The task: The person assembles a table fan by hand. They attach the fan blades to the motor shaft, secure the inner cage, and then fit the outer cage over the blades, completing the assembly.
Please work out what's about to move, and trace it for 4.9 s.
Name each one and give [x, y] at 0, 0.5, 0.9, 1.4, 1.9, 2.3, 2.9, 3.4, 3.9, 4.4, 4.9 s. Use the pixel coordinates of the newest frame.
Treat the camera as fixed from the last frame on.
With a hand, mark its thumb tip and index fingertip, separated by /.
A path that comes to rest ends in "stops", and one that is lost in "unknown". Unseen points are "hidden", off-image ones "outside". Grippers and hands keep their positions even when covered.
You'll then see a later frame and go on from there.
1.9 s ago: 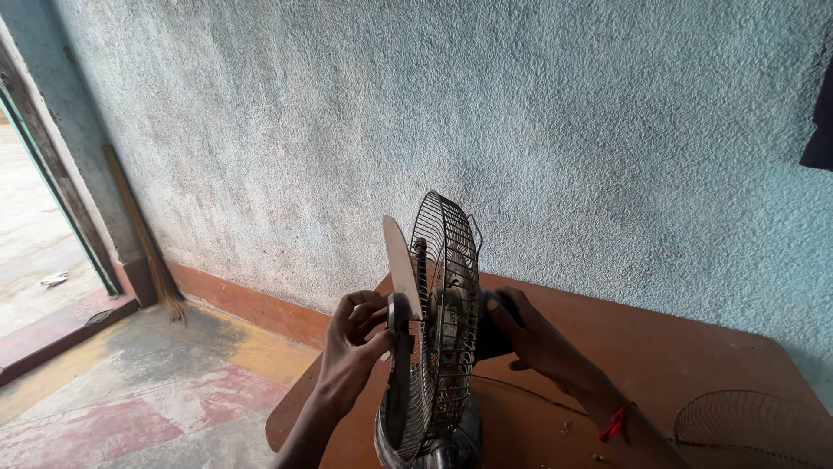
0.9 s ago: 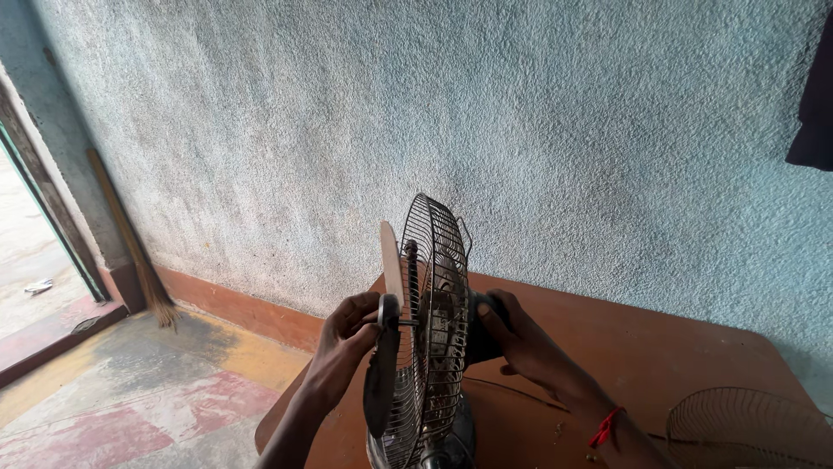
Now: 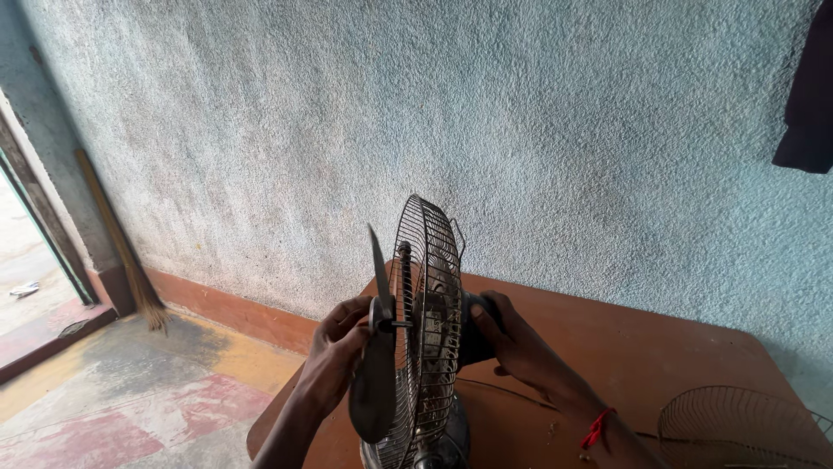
grey three-blade fan propeller: [380, 322] [381, 322] [379, 326] [379, 329] [380, 325] [385, 324] [391, 319] [396, 318] [399, 318] stops
left hand: [366, 332]/[371, 302] [373, 322]/[374, 290] [368, 325]/[369, 293] [368, 325]/[378, 302] [371, 333]/[382, 300] [370, 338]/[381, 301] [382, 336]/[395, 308] [387, 320]/[397, 305] [387, 307]/[393, 319] [392, 309]/[396, 313] [393, 309]/[399, 322]
right hand: [476, 307]/[480, 297] [476, 306]/[479, 298] [476, 309]/[480, 297] [474, 309]/[481, 299] [476, 305]/[479, 300] [480, 298]/[472, 299] [474, 305]/[467, 300] [480, 300]/[465, 298] [477, 300]/[460, 303] [480, 298]/[462, 304] [480, 299]/[472, 307]

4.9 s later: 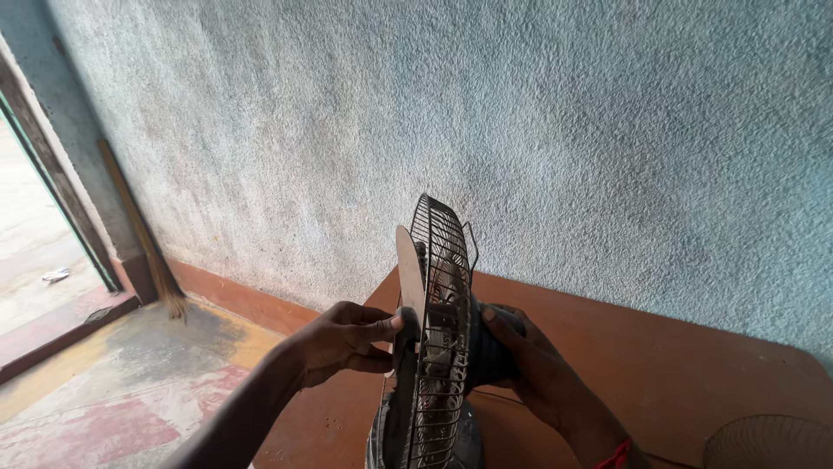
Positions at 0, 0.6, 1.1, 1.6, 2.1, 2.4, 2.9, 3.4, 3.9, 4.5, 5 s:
black table fan with rear cage: [444, 349] [438, 356] [438, 360] [420, 351] stops
grey three-blade fan propeller: [407, 330] [404, 328] [403, 331] [386, 326] stops
round wire front cage: [773, 448] [773, 448] [773, 448] [773, 448] [773, 448] [773, 448] [773, 448] [773, 448] [773, 448] outside outside
flexible grey cage rim band: hidden hidden hidden outside outside outside outside outside outside outside [756, 385]
left hand: [396, 318]/[404, 331] [395, 326]/[400, 316] [394, 333]/[392, 312] [368, 248]/[374, 265] [545, 354]/[555, 333] [563, 434]/[559, 405] outside outside outside outside [623, 436]/[621, 447]
right hand: [491, 311]/[483, 317] [490, 311]/[464, 317] [492, 309]/[473, 323] [539, 324]/[527, 335] [575, 408]/[577, 407] outside/[599, 464] outside [816, 452]/outside outside outside outside

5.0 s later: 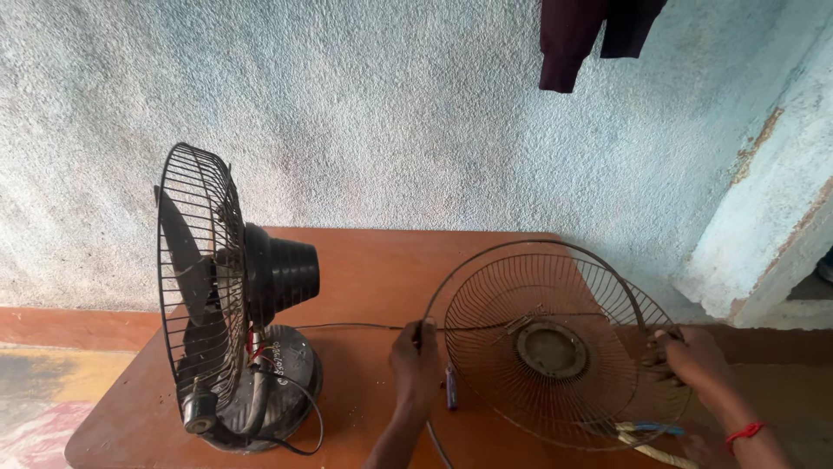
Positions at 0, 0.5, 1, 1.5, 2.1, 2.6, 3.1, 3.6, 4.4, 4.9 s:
round wire front cage: [552, 349] [548, 332] [519, 332] [513, 338] [557, 324] [568, 320] [528, 289] [462, 231] [237, 74] outside
flexible grey cage rim band: [488, 251] [410, 299] [428, 329] stops
bunch of thin metal pins: [526, 319] [519, 298] [491, 292] [478, 301] [416, 308] [424, 364] [421, 377] stops
left hand: [428, 320]/[432, 330] [398, 328]/[376, 327] [478, 318]/[467, 307] [458, 319]/[450, 316] [414, 303]/[413, 323] [426, 356]/[410, 360] [413, 285]/[435, 295] [364, 210]/[381, 209] [52, 25]/[107, 31] outside
right hand: [658, 331]/[657, 348] [661, 292]/[646, 306] [626, 288]/[613, 303] [610, 288]/[620, 315] [662, 301]/[651, 316] [681, 309]/[669, 324] [644, 289]/[622, 298] [586, 250]/[558, 258] [449, 211]/[433, 227] [340, 267]/[340, 267]

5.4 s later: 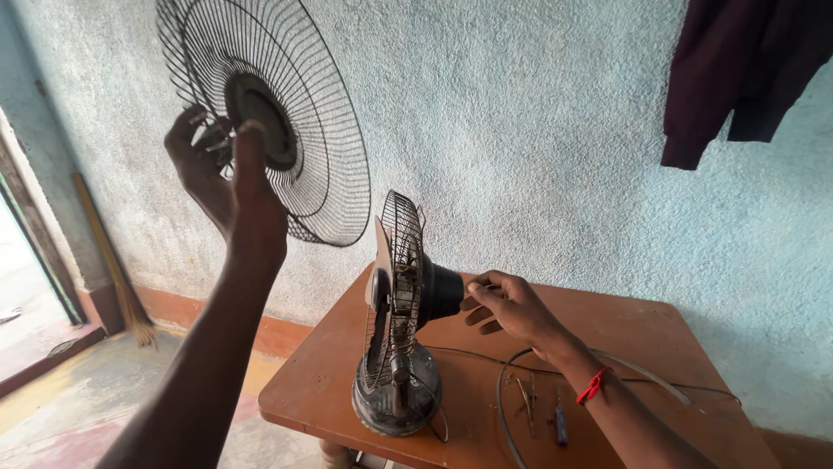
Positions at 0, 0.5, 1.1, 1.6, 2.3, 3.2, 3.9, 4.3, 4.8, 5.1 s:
black table fan with rear cage: [406, 309] [406, 309] [406, 309] [406, 309] [406, 309] [406, 309] [394, 298] [402, 296] [420, 295] [447, 303]
grey three-blade fan propeller: [379, 287] [379, 287] [379, 287] [379, 287] [379, 287] [379, 287] [379, 287] [378, 280] [398, 281] [440, 274]
round wire front cage: [263, 122] [269, 194] [264, 312] [311, 327] [341, 299] [347, 293] stops
left hand: [252, 125]/[200, 103] [291, 236]/[237, 206] [228, 341]/[219, 346] [290, 359]/[300, 357] [336, 338]/[344, 350] [332, 346]/[336, 358] [373, 393]/[341, 386] [379, 391]/[351, 383] [383, 381]/[345, 366] [387, 364]/[343, 365]
right hand: [472, 286]/[466, 294] [488, 290]/[478, 299] [497, 312]/[491, 327] [514, 339]/[513, 353] [541, 402]/[547, 401] [503, 353]/[505, 362] [427, 248]/[446, 245] [386, 226]/[411, 234] [436, 226]/[446, 236] [513, 230]/[521, 250]

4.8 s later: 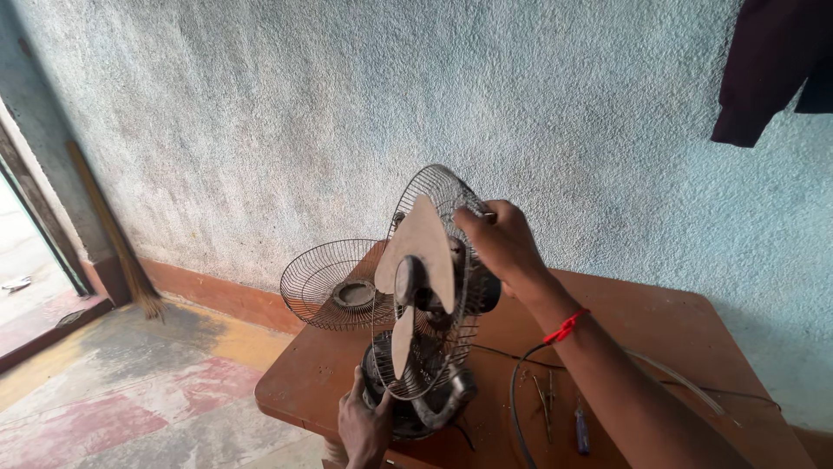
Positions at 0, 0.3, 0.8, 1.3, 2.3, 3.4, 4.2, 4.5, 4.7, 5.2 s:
black table fan with rear cage: [440, 304] [470, 312] [530, 337] [515, 355] [513, 348] [514, 361] stops
grey three-blade fan propeller: [411, 280] [460, 272] [543, 304] [522, 324] [524, 311] [524, 314] [524, 312] [528, 314] stops
left hand: [395, 387]/[352, 368] [399, 369]/[351, 368] [425, 335]/[411, 328] [410, 329]/[392, 324] [422, 324]/[370, 291] [505, 355]/[496, 339] [508, 338]/[500, 331] [510, 330]/[489, 340] [504, 319]/[489, 334] [512, 354]/[498, 328]
right hand: [459, 219]/[471, 231] [549, 224]/[559, 247] [664, 319]/[653, 321] [632, 364]/[636, 369] [659, 334]/[659, 328] [541, 326]/[541, 320] [550, 321]/[549, 314] [553, 322]/[553, 319] stops

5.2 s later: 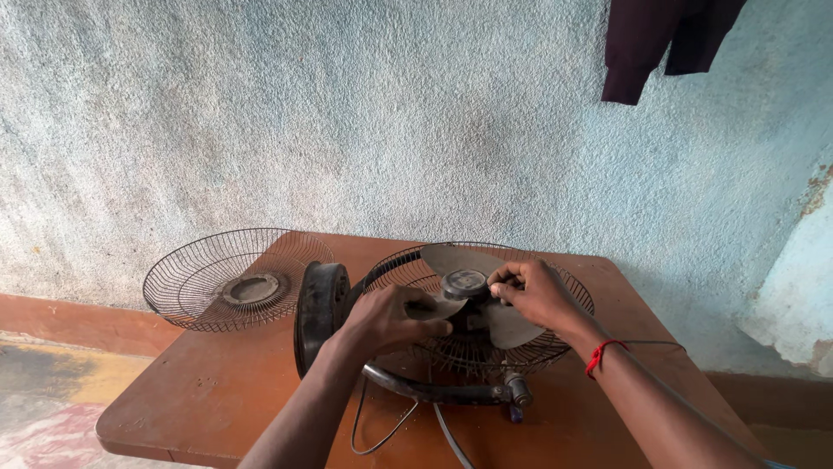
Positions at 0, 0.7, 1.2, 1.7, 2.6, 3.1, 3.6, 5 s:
left hand: [449, 331]/[432, 306] [446, 322]/[430, 317] [453, 329]/[429, 321] [445, 320]/[429, 323] [432, 381]/[438, 344] [418, 363]/[423, 328] [421, 364]/[427, 323] [425, 362]/[426, 321]
right hand: [493, 289]/[492, 288] [513, 292]/[515, 292] [507, 303]/[509, 297] [505, 308]/[507, 303] [556, 271]/[556, 271] [561, 269]/[562, 273] [551, 335]/[548, 326] [456, 383]/[471, 344]

